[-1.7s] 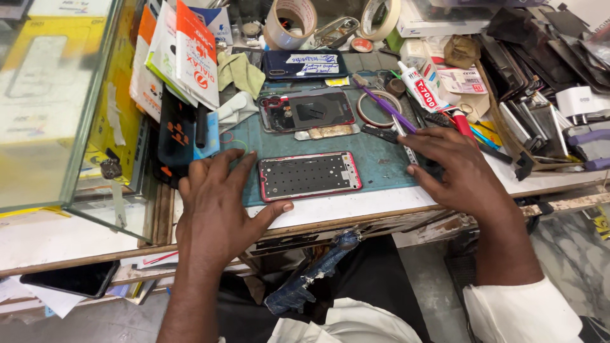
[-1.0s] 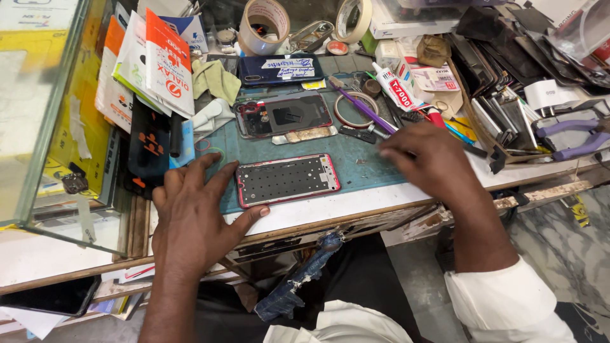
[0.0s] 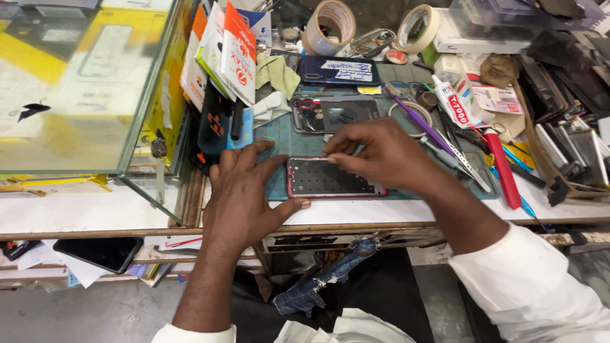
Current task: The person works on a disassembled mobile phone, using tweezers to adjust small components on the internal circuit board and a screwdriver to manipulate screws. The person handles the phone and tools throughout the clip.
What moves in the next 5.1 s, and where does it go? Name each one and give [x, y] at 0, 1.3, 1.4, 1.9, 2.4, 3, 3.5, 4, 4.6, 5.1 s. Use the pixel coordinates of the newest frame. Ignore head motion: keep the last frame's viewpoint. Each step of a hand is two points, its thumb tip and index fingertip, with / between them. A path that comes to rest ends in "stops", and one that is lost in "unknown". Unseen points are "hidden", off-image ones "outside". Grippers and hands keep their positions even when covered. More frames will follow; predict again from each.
small thin metal blade: [321, 158] [294, 119] [297, 117] [303, 115] [306, 120] [313, 124] [313, 123] [319, 126] [316, 127] [311, 126]
left hand: [305, 210]/[282, 158] [296, 160]/[275, 131] [298, 157]/[277, 129] [308, 152]/[289, 128] [311, 158]/[291, 133] [321, 161]/[301, 137] [320, 163]/[300, 136] [326, 165]/[304, 140] [324, 165]/[302, 140] [320, 165]/[299, 138]
right hand: [332, 161]/[328, 151] [290, 118]/[285, 112] [291, 116]/[287, 111] [299, 115]/[296, 111] [302, 119]/[301, 116] [312, 122]/[311, 119] stops

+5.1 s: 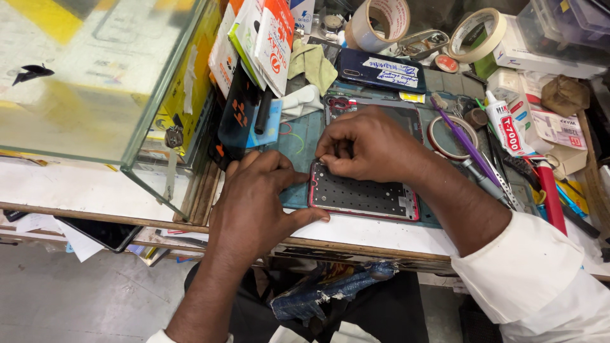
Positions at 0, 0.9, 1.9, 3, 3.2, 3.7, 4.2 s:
small thin metal blade: [320, 164] [316, 164] [312, 170] [305, 170] [308, 170] [316, 172] [319, 172]
left hand: [323, 222]/[301, 179] [324, 224]/[303, 182] [319, 230]/[298, 187] [313, 230]/[291, 186] [316, 229]/[295, 184] [325, 232]/[302, 188] [328, 235]/[304, 190]
right hand: [327, 163]/[325, 155] [323, 165]/[320, 156] [320, 168]/[316, 161] [314, 171]/[312, 161] [315, 170]/[312, 161] [321, 169]/[318, 163] [319, 172]/[322, 164]

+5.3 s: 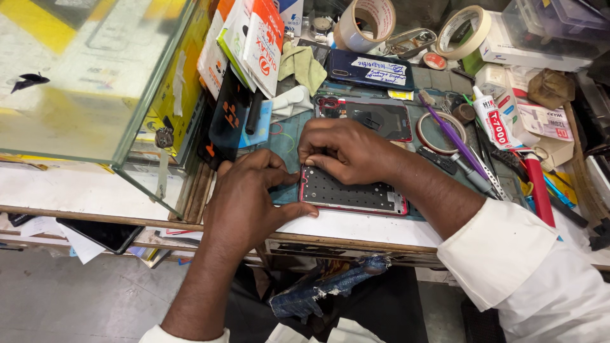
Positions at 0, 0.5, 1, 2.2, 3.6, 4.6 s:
red-edged phone frame: [354, 189] [354, 189] [354, 189] [354, 189] [354, 189] [350, 223]
red utility knife: [538, 191] [538, 191] [538, 191] hidden outside [500, 280]
left hand: [313, 220]/[292, 181] [314, 221]/[293, 181] [321, 223]/[299, 183] [278, 253]/[258, 204] outside/[261, 255] outside/[320, 258]
right hand: [310, 165]/[308, 158] [308, 166]/[307, 159] [312, 168]/[314, 163] [389, 160]/[384, 145] outside outside

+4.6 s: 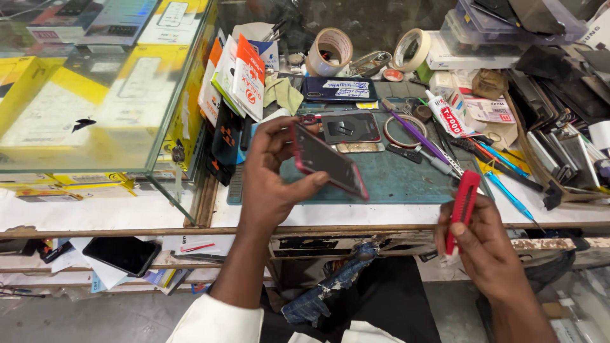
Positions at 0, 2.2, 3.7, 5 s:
red-edged phone frame: [329, 162] [344, 226] [295, 216] [303, 213]
red utility knife: [461, 212] [400, 210] [351, 208] [332, 203]
left hand: [326, 177]/[294, 122] [330, 248]/[355, 227] [287, 224]/[294, 166] [282, 217]/[295, 167]
right hand: [456, 228]/[452, 196] [385, 240]/[383, 231] [345, 214]/[341, 203] [331, 209]/[329, 197]

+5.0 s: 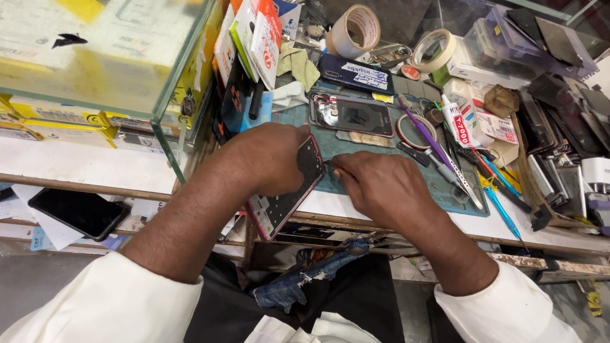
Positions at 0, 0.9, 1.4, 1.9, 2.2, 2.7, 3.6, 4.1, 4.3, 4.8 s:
red-edged phone frame: [284, 189] [295, 189] [299, 186] [301, 185] [300, 186] [298, 185] [303, 184] [303, 189] [302, 189] [301, 182]
red utility knife: [338, 170] [346, 171] [389, 183] [378, 179] [365, 174] [354, 170] [356, 171] [368, 179] [356, 173] [350, 168]
left hand: [287, 174]/[305, 129] [297, 179]/[317, 128] [310, 184]/[332, 130] [311, 181]/[330, 128] [303, 178]/[325, 128] [300, 177]/[324, 128] [304, 174]/[328, 128] [301, 179]/[326, 129] [300, 179]/[325, 128] [304, 173]/[324, 122]
right hand: [339, 174]/[336, 163] [346, 177]/[343, 169] [375, 184]/[371, 173] [368, 181]/[366, 172] [360, 177]/[358, 167] [352, 174]/[349, 164] [354, 177]/[350, 168] [356, 179]/[354, 170] [353, 178]/[350, 170] [352, 175]/[347, 165]

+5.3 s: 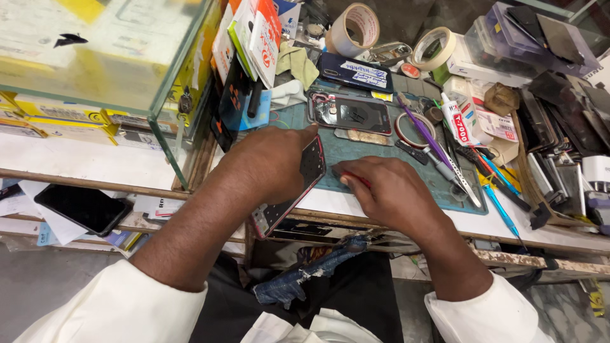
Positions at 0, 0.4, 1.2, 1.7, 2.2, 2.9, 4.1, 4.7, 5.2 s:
red-edged phone frame: [288, 187] [291, 189] [294, 191] [293, 189] [290, 194] [290, 188] [265, 218] [296, 215] [315, 170]
red utility knife: [356, 178] [343, 175] [341, 175] [339, 179] [339, 183] [338, 177] [325, 204] [387, 208] [399, 188]
left hand: [289, 176]/[313, 125] [293, 184]/[315, 126] [292, 183]/[315, 130] [289, 180]/[315, 131] [284, 187]/[311, 133] [289, 181]/[310, 125] [260, 210]/[279, 141] [297, 216]/[286, 141] [320, 165]/[301, 136]
right hand: [345, 180]/[339, 170] [342, 181]/[338, 172] [343, 182]/[339, 170] [340, 183]/[331, 170] [339, 186]/[332, 173] [339, 181]/[333, 170] [319, 207]/[316, 194] [367, 207]/[362, 193] [381, 188]/[377, 172]

